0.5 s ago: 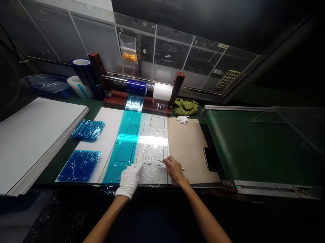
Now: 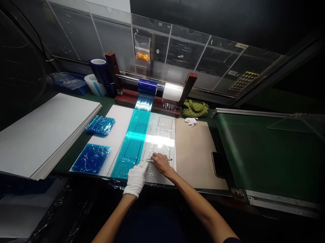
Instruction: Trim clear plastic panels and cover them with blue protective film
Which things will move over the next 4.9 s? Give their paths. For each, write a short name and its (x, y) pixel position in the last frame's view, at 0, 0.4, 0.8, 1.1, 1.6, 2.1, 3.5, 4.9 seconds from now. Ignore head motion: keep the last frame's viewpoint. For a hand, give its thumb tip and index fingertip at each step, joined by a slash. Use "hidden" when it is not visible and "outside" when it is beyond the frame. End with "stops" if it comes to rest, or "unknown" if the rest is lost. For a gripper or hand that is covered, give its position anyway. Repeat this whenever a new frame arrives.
silver utility knife: (160, 159) (180, 164) (179, 183) (172, 188) (176, 191) (171, 199) (173, 143) (179, 164)
clear square panel with film: (157, 172) (157, 172) (157, 172) (157, 175) (151, 167) (133, 146) (132, 151) (132, 151)
clear square panel with film: (160, 148) (160, 148) (160, 148) (160, 148) (160, 148) (160, 148) (160, 148) (159, 137)
left hand: (140, 171)/(148, 163) (141, 172)/(148, 164) (150, 188)/(149, 175) (151, 185)/(149, 175) (144, 165)/(144, 164) (130, 143)/(127, 141) (151, 145)/(150, 141) (150, 137)/(148, 137)
right hand: (155, 158)/(154, 161) (175, 162)/(173, 166) (179, 183)/(177, 182) (172, 190)/(171, 191) (176, 193)/(174, 194) (172, 201)/(170, 201) (168, 140)/(168, 144) (179, 165)/(178, 167)

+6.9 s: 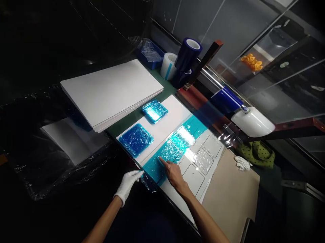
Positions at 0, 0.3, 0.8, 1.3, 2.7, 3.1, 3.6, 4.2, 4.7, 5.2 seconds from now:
silver utility knife: (165, 164) (179, 182) (180, 175) (181, 155) (186, 172) (184, 174) (191, 168) (176, 142) (206, 178) (217, 208)
clear square panel with film: (171, 153) (171, 153) (171, 153) (171, 153) (171, 153) (170, 153) (167, 157) (163, 162) (137, 141) (135, 141)
cut piece of blue film: (154, 169) (154, 170) (139, 146) hidden hidden hidden hidden hidden hidden hidden
left hand: (144, 171)/(143, 176) (144, 172)/(144, 174) (127, 146)/(127, 145) (153, 148)/(150, 141) (164, 162)/(163, 162) (163, 161)/(163, 159) (165, 162)/(160, 162) (161, 165)/(154, 168) (133, 150)/(131, 148) (120, 166)/(120, 175)
right hand: (167, 165)/(160, 157) (185, 187)/(176, 176) (185, 185)/(179, 171) (185, 161)/(179, 151) (190, 176)/(184, 166) (185, 178)/(180, 167) (194, 174)/(190, 167) (176, 144)/(175, 142) (208, 185)/(206, 180) (155, 148)/(159, 140)

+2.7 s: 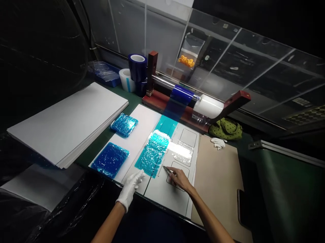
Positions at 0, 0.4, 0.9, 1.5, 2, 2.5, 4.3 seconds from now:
silver utility knife: (170, 171) (166, 175) (171, 166) (152, 147) (190, 170) (208, 193) (208, 193)
stack of blue film-covered panels: (110, 160) (110, 160) (110, 160) (110, 160) (110, 160) (110, 160) (159, 176)
clear square panel with film: (150, 161) (149, 159) (146, 165) (141, 171) (109, 160) (107, 162) hidden
left hand: (142, 171)/(143, 171) (144, 170)/(145, 168) (144, 171)/(142, 172) (138, 176)/(133, 181) (103, 172)/(106, 170) (91, 195)/(97, 204) (147, 186)/(143, 160)
right hand: (172, 174)/(166, 167) (165, 178)/(160, 169) (173, 171)/(169, 166) (152, 149)/(151, 147) (191, 176)/(191, 171) (129, 161)/(133, 151) (159, 188)/(161, 175)

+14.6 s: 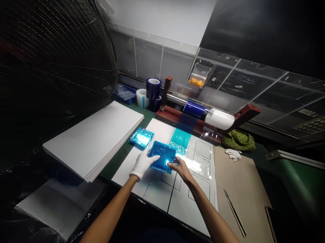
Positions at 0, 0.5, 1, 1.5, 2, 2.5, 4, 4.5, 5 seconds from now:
silver utility knife: (235, 212) (235, 212) (235, 212) (235, 212) (228, 197) (212, 181) (232, 193) stops
stack of blue film-covered panels: (162, 157) (144, 133) (143, 135) stops
crinkled clear film piece: (201, 165) (201, 165) (201, 165) (201, 165) (201, 165) hidden hidden hidden (197, 214)
left hand: (159, 156)/(155, 148) (138, 127)/(139, 127) (139, 131)/(134, 128) (144, 150)/(130, 141) (182, 192)/(174, 174) unknown
right hand: (168, 163)/(170, 159) (146, 134)/(151, 138) (146, 138)/(154, 138) (182, 161)/(185, 160) (239, 205)/(237, 204) (227, 187)/(223, 185) outside outside unknown

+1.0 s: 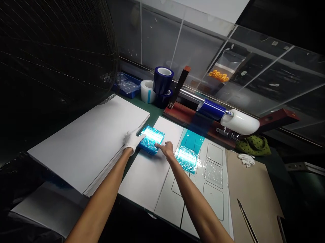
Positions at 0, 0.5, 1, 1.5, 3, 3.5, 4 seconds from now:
silver utility knife: (247, 221) (247, 221) (240, 205) (223, 188) (245, 203) stops
crinkled clear film piece: (213, 173) (213, 173) (213, 173) hidden hidden hidden (212, 229)
left hand: (147, 135)/(141, 130) (156, 162)/(138, 150) (199, 209)/(188, 187) unknown
right hand: (156, 143)/(163, 142) (198, 173)/(201, 170) (257, 221)/(254, 219) (243, 200)/(238, 196) outside outside unknown

